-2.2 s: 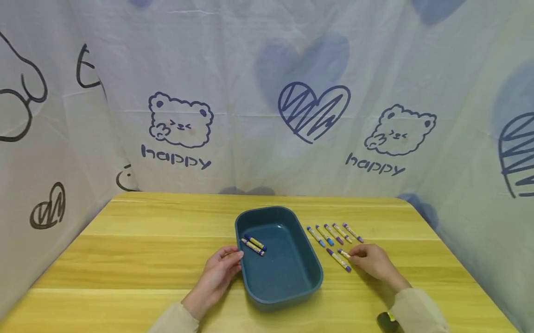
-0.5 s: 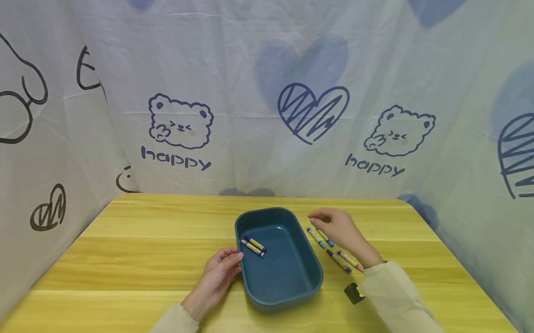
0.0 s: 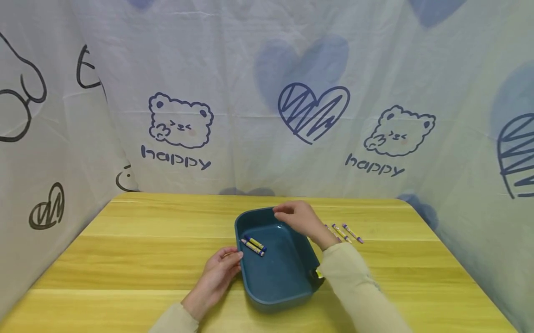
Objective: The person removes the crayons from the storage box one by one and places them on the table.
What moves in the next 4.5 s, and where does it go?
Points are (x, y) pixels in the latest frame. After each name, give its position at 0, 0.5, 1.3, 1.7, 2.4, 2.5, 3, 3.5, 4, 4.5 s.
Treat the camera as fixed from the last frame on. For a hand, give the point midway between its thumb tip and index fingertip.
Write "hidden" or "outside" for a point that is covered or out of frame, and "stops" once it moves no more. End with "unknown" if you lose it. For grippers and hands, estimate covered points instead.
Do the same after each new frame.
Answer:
dark blue crayon: (257, 244) (257, 244) (257, 244) (255, 243) (256, 239) (257, 235) (261, 222) (268, 210) (287, 205) (306, 222)
right hand: (273, 210) (259, 219) (253, 234) (252, 238) (254, 233) (254, 232) (259, 219) (266, 208) (284, 205) (300, 218)

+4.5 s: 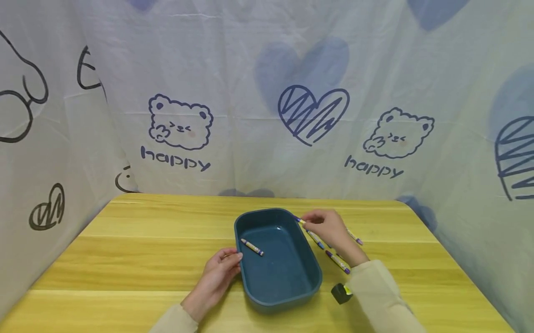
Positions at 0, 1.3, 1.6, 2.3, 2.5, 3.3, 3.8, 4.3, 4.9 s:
dark blue crayon: (305, 224) (355, 250) (357, 255) (357, 257) stops
right hand: (299, 219) (348, 246) (350, 250) (349, 252) (349, 250) (316, 218) (283, 212) (265, 217) (251, 231)

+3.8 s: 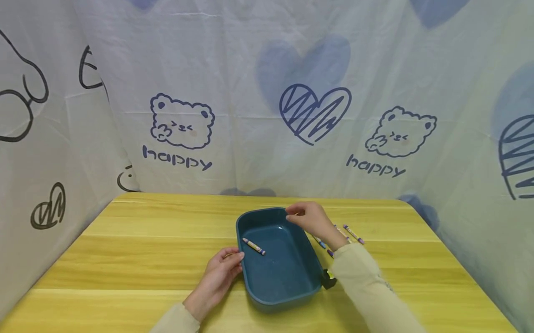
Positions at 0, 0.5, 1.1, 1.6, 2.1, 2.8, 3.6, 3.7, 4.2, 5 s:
pale pink crayon: (255, 246) (255, 246) (255, 246) (253, 245) (254, 243) (258, 229) (274, 206) (280, 204) (308, 212) (348, 236)
right hand: (285, 212) (267, 216) (253, 231) (252, 240) (252, 239) (255, 224) (271, 204) (276, 202) (302, 208) (342, 232)

